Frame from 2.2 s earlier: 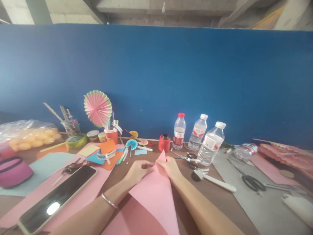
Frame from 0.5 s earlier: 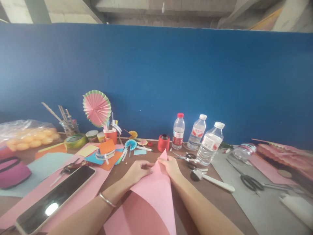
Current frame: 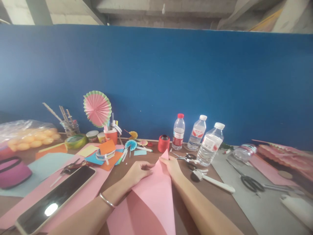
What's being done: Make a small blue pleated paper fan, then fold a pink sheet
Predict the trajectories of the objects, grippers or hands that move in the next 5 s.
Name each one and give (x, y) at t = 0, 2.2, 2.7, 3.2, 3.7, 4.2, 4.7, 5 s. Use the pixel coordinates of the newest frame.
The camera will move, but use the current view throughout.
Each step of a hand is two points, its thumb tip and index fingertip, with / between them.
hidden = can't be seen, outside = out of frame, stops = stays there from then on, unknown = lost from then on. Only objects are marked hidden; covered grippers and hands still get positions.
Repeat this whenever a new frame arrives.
pink paper sheet: (153, 198) (155, 204) (155, 209) (157, 217) (156, 217) (159, 218) (158, 217) (163, 217)
right hand: (160, 158)/(162, 161) (149, 177)/(150, 162) (168, 209)/(159, 164) outside/(166, 189) (172, 232)/(164, 189) (157, 175)/(157, 161) (149, 162)/(155, 151) (161, 167)/(163, 154)

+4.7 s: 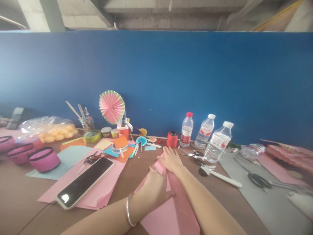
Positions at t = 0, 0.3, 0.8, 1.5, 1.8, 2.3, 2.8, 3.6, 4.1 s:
pink paper sheet: (170, 203) (174, 203) (174, 195) (175, 201) stops
left hand: (175, 193)/(168, 166) (174, 191)/(168, 181) (161, 158)/(162, 156) (163, 158)/(163, 161) (163, 158)/(163, 161) (163, 159)/(163, 162) (162, 156)/(164, 162) (163, 161)/(165, 163) (163, 161)/(166, 163)
right hand: (159, 156)/(165, 147) (171, 161)/(172, 149) (170, 157)/(168, 156) (165, 161)/(164, 163) (165, 160)/(165, 163) (166, 161)/(165, 164) stops

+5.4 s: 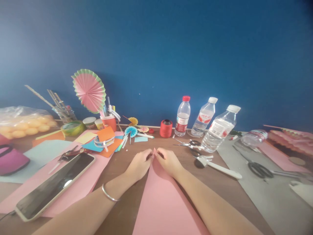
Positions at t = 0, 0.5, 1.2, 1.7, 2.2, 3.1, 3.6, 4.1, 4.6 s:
pink paper sheet: (163, 200) (163, 200) (163, 200) (164, 200) (160, 197) (167, 174) (167, 171) (168, 171) (165, 177)
left hand: (152, 156)/(150, 161) (153, 155)/(151, 161) (152, 156)/(152, 161) (153, 159)/(154, 164) (148, 149)/(148, 153) (151, 150)/(153, 152) (151, 148)/(153, 154) (150, 148)/(152, 156) (148, 152)/(148, 158)
right hand: (155, 152)/(158, 160) (155, 152)/(159, 159) (157, 152)/(156, 154) (160, 152)/(159, 154) (159, 150)/(156, 153) (171, 141)/(171, 144) (169, 145)/(169, 146) (169, 146)/(170, 146) (167, 150)/(168, 145)

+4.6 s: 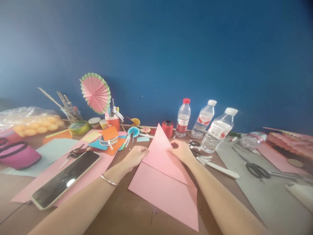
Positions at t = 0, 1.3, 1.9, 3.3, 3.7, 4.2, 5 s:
pink paper sheet: (166, 175) (165, 184) (165, 186) stops
left hand: (150, 151)/(149, 157) (148, 158)/(150, 154) (138, 183)/(150, 151) (137, 180)/(150, 154) (138, 181)/(150, 157) (138, 181)/(149, 156) (142, 179)/(150, 157)
right hand: (168, 149)/(169, 145) (153, 172)/(151, 153) (150, 175)/(150, 152) (149, 173)/(146, 159) (147, 174)/(143, 171) (146, 174)/(143, 172) (146, 175)/(144, 174)

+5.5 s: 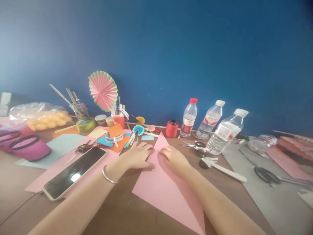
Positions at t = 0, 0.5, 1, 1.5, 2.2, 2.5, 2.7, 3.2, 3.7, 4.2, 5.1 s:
pink paper sheet: (169, 184) (167, 182) (165, 180) (165, 182) (166, 181) (168, 181) (169, 181) (169, 180) (167, 181) (166, 176) (166, 172)
left hand: (154, 167)/(155, 154) (157, 153)/(156, 152) (157, 151)/(163, 145) (163, 149)/(166, 144) (163, 149)/(166, 141) (167, 147)/(167, 143) (169, 147)/(166, 140) (172, 146)/(166, 136) (174, 180)/(179, 161) (167, 188)/(174, 153) (171, 184)/(176, 158)
right hand: (164, 156)/(159, 153) (164, 155)/(161, 145) (164, 155)/(163, 141) (166, 154)/(166, 139) (189, 199)/(185, 171) (201, 220)/(194, 185) (200, 224)/(194, 188) (199, 220)/(191, 188) (177, 165)/(179, 170) (173, 195)/(170, 158) (174, 180)/(172, 162)

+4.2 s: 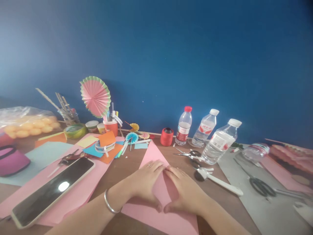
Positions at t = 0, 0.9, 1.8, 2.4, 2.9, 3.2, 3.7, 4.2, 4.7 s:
pink paper sheet: (159, 193) (160, 188) (170, 177) (178, 178) (187, 183) (194, 193) (161, 169) (159, 165) (160, 160)
left hand: (161, 207)/(168, 165) (165, 203)/(171, 171) (155, 158)/(156, 150) (153, 153)/(157, 150) (163, 168)/(172, 167) (166, 168)/(177, 172) (143, 150)/(143, 142) (145, 158)/(143, 154) (145, 156)/(145, 152)
right hand: (167, 215)/(165, 170) (169, 197)/(167, 175) (188, 170)/(186, 167) (196, 172)/(196, 172) (203, 175)/(203, 179) (213, 172)/(205, 183) (179, 171)/(175, 163) (181, 164)/(180, 161) (183, 164)/(180, 157)

